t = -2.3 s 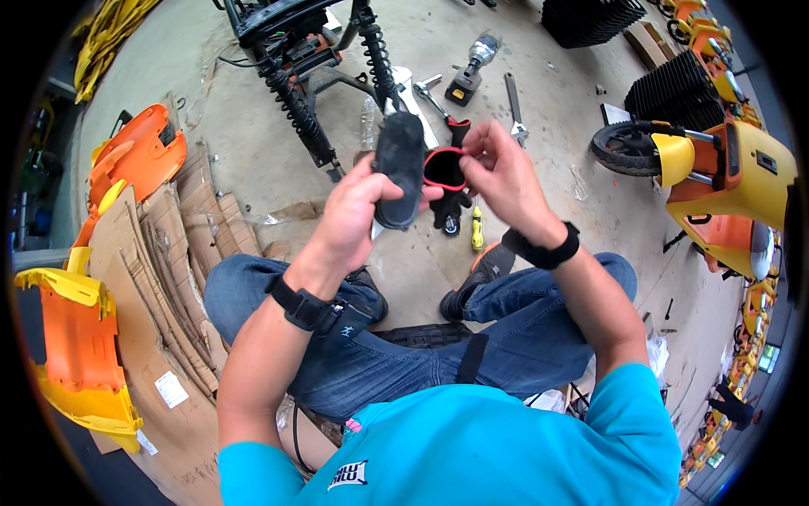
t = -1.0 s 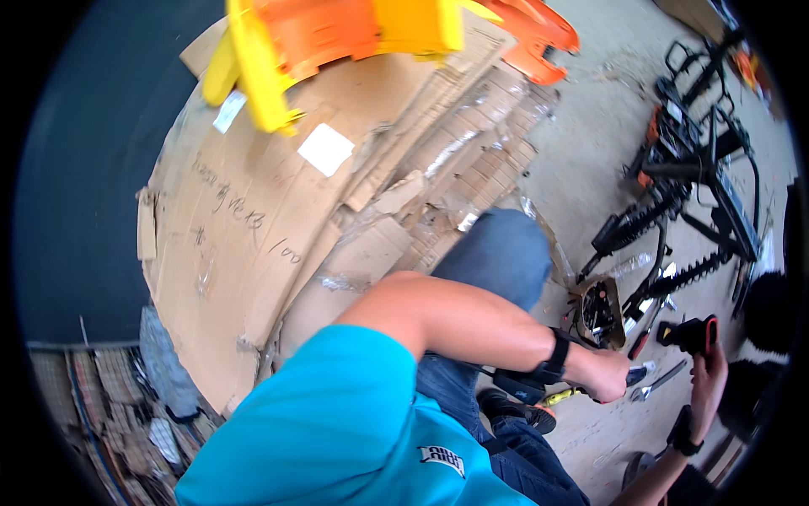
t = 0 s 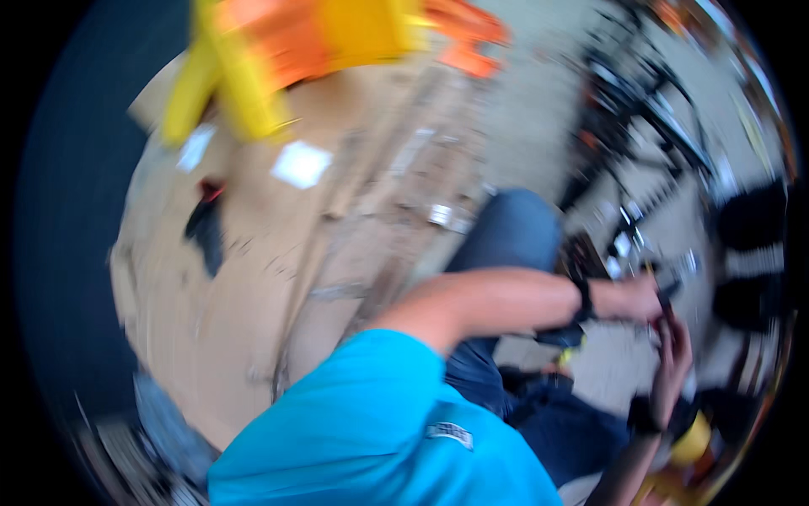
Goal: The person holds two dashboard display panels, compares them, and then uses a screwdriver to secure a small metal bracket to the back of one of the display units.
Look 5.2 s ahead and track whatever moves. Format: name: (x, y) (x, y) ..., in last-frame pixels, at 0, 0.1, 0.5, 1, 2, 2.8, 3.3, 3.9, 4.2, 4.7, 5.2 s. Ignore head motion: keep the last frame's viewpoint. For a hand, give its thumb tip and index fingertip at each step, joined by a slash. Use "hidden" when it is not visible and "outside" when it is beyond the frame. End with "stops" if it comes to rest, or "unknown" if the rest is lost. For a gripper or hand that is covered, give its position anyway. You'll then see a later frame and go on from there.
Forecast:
black oval display panel with metal bracket: (665, 291) (655, 282) (615, 311) (606, 317) (598, 329) (605, 342) (600, 355) (592, 282) (592, 284) (598, 299) (610, 293)
left hand: (655, 309)/(656, 314) (644, 309)/(650, 309) (605, 322)/(617, 319) (597, 320)/(607, 324) (587, 337)/(599, 336) (588, 355)/(607, 348) (584, 363)/(606, 354) (588, 297)/(601, 289) (587, 301)/(601, 292) (592, 330)/(601, 307) (593, 302)/(608, 279)
right hand: (666, 325)/(665, 310) (650, 330)/(651, 311) (606, 338)/(609, 332) (592, 333)/(609, 326) (614, 316)/(613, 318) (626, 309)/(621, 302) (635, 315)/(627, 310) (629, 310)/(616, 292) (624, 308)/(611, 291) (604, 302)/(601, 284) (592, 300)/(589, 285)

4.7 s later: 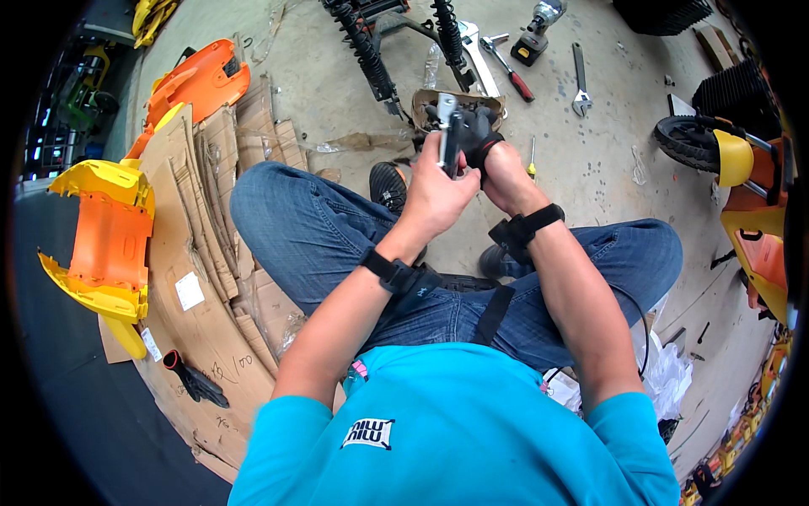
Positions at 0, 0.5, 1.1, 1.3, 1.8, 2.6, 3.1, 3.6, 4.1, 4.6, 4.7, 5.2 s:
black oval display panel with metal bracket: (449, 139) (464, 119) (468, 142) (475, 150) (466, 123) (468, 127) (465, 138) (476, 162) (441, 134) (478, 155) (474, 159) (462, 183)
left hand: (476, 171)/(463, 142) (457, 144)/(445, 112) (477, 171)/(471, 161) (479, 186)/(485, 177) (466, 152)/(454, 124) (467, 153)/(457, 126) (453, 161)/(451, 142) (479, 195)/(487, 178) (468, 163)/(462, 147) (472, 183)/(470, 162) (472, 182)/(471, 160) (463, 221)/(479, 202)
right hand: (468, 133)/(453, 121) (459, 142)/(443, 133) (484, 99)/(467, 92) (493, 96)/(466, 93) (470, 124)/(456, 121) (457, 160)/(458, 161) (446, 179)/(444, 179) (450, 145)/(447, 134) (513, 101)/(477, 91) (469, 111)/(465, 101) (476, 108)/(466, 99) (488, 108)/(474, 102)

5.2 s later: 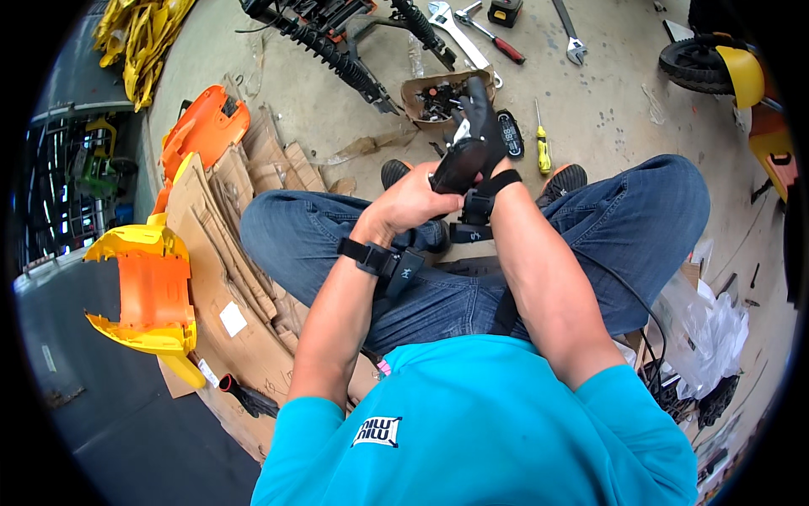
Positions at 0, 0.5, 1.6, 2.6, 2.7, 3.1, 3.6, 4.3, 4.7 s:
black oval display panel with metal bracket: (459, 163) (475, 141) (463, 158) (395, 165) (396, 172) (405, 177) (407, 153) (374, 120) (382, 127)
left hand: (467, 202)/(482, 179) (473, 170)/(464, 151) (456, 186)/(459, 172) (424, 191)/(436, 160) (425, 200)/(440, 168) (391, 203)/(439, 167) (412, 157)/(435, 150) (388, 132)/(408, 110) (395, 137)/(412, 112)
right hand: (476, 80)/(463, 78) (448, 171)/(452, 159) (437, 196)/(435, 186) (408, 140)/(392, 119) (397, 156)/(382, 124) (401, 143)/(393, 118) (406, 109)/(404, 118) (404, 163)/(413, 159) (400, 168)/(405, 155)

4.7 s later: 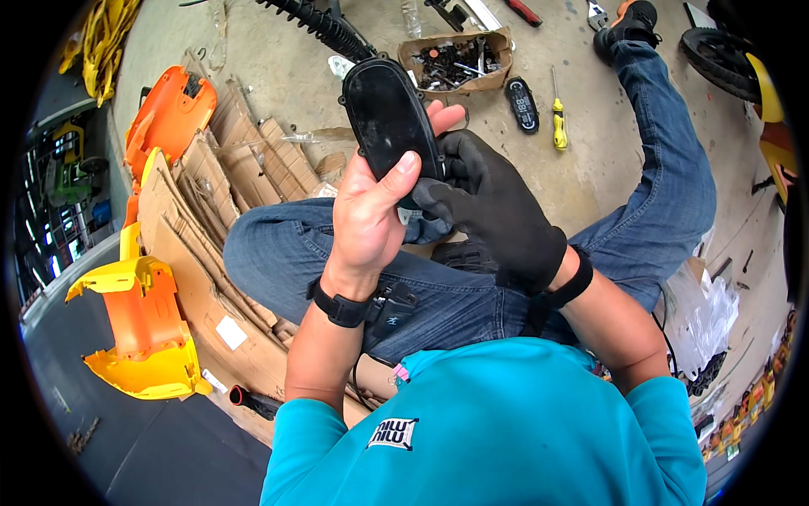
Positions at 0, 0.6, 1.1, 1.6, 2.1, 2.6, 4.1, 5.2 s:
black oval display panel with metal bracket: (392, 132) (408, 138) (398, 151) (346, 151) (382, 151) (398, 152) (419, 160) (445, 161)
left hand: (416, 153)/(431, 107) (426, 155)/(403, 92) (414, 155)/(423, 112) (360, 139)/(373, 122) (400, 143)/(399, 129) (415, 146)/(413, 126) (441, 160)/(434, 135) (463, 182)/(456, 154)
right hand: (421, 190)/(422, 165) (429, 200)/(420, 166) (421, 212)/(409, 173) (477, 170)/(478, 178) (502, 134)/(508, 130) (500, 119)/(505, 115) (467, 158)/(473, 157) (488, 133)/(481, 122)

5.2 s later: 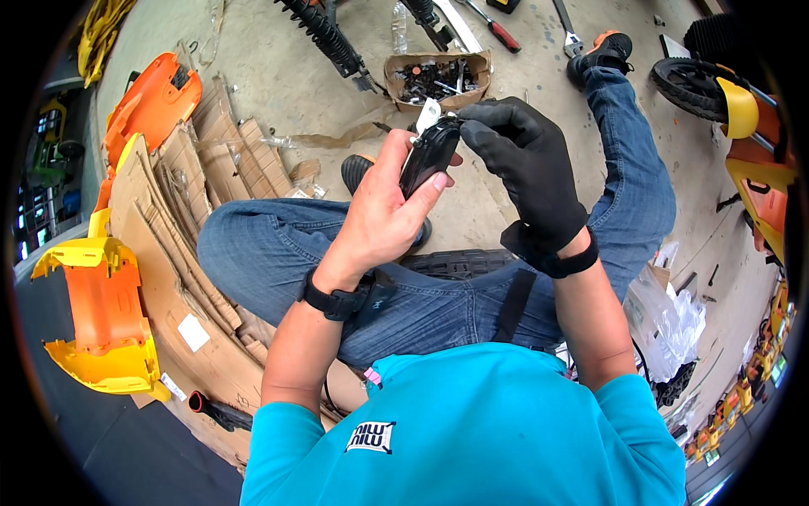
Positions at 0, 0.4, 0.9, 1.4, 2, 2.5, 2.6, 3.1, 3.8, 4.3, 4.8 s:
black oval display panel with metal bracket: (430, 157) (433, 162) (435, 162) (438, 177) (408, 165) (397, 159) (400, 155) (362, 135) (363, 135) (368, 136) (370, 136)
yellow and black screwdriver: (527, 130) (527, 130) (527, 130) (527, 130) (527, 130) (531, 134) (535, 134) (531, 90) (516, 132) stops
left hand: (446, 176)/(439, 152) (445, 183)/(441, 157) (438, 184)/(433, 161) (456, 200)/(453, 167) (428, 167)/(431, 145) (420, 160)/(418, 138) (419, 160)/(416, 137) (389, 152)/(373, 108) (389, 154)/(372, 112) (391, 155)/(379, 120) (393, 157)/(372, 102)
right hand: (472, 131)/(466, 122) (476, 136)/(470, 133) (474, 145)/(477, 150) (475, 142)/(465, 138) (527, 118)/(522, 118) (524, 158)/(538, 150) (526, 151)/(536, 150) (574, 130)/(567, 101) (572, 172)/(570, 134) (571, 173)/(568, 134) (577, 183)/(574, 142)

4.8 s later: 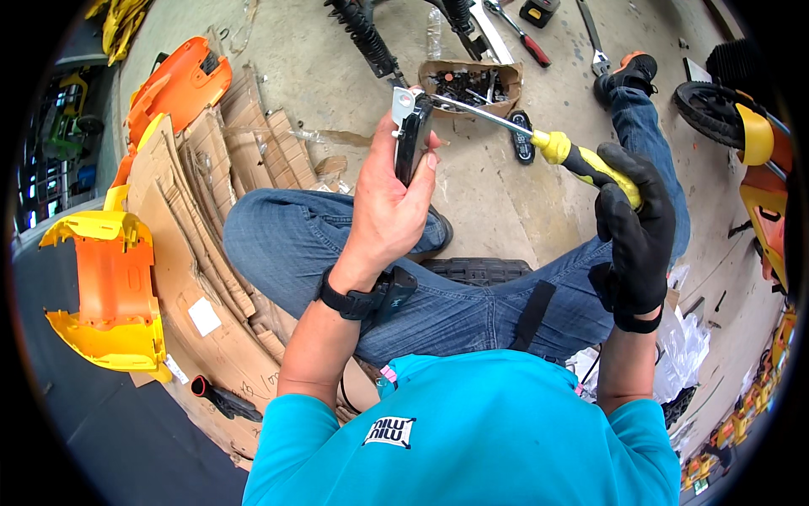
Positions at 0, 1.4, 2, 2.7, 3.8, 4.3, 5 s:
yellow and black screwdriver: (556, 148) (565, 149) (570, 148) (571, 146) (572, 146) (573, 147) (599, 125)
right hand: (604, 198)/(604, 159) (600, 177)/(603, 147) (594, 183)/(601, 150) (597, 177)/(597, 146) (595, 175)/(599, 140) (597, 170)/(589, 152) (624, 154)/(594, 149)

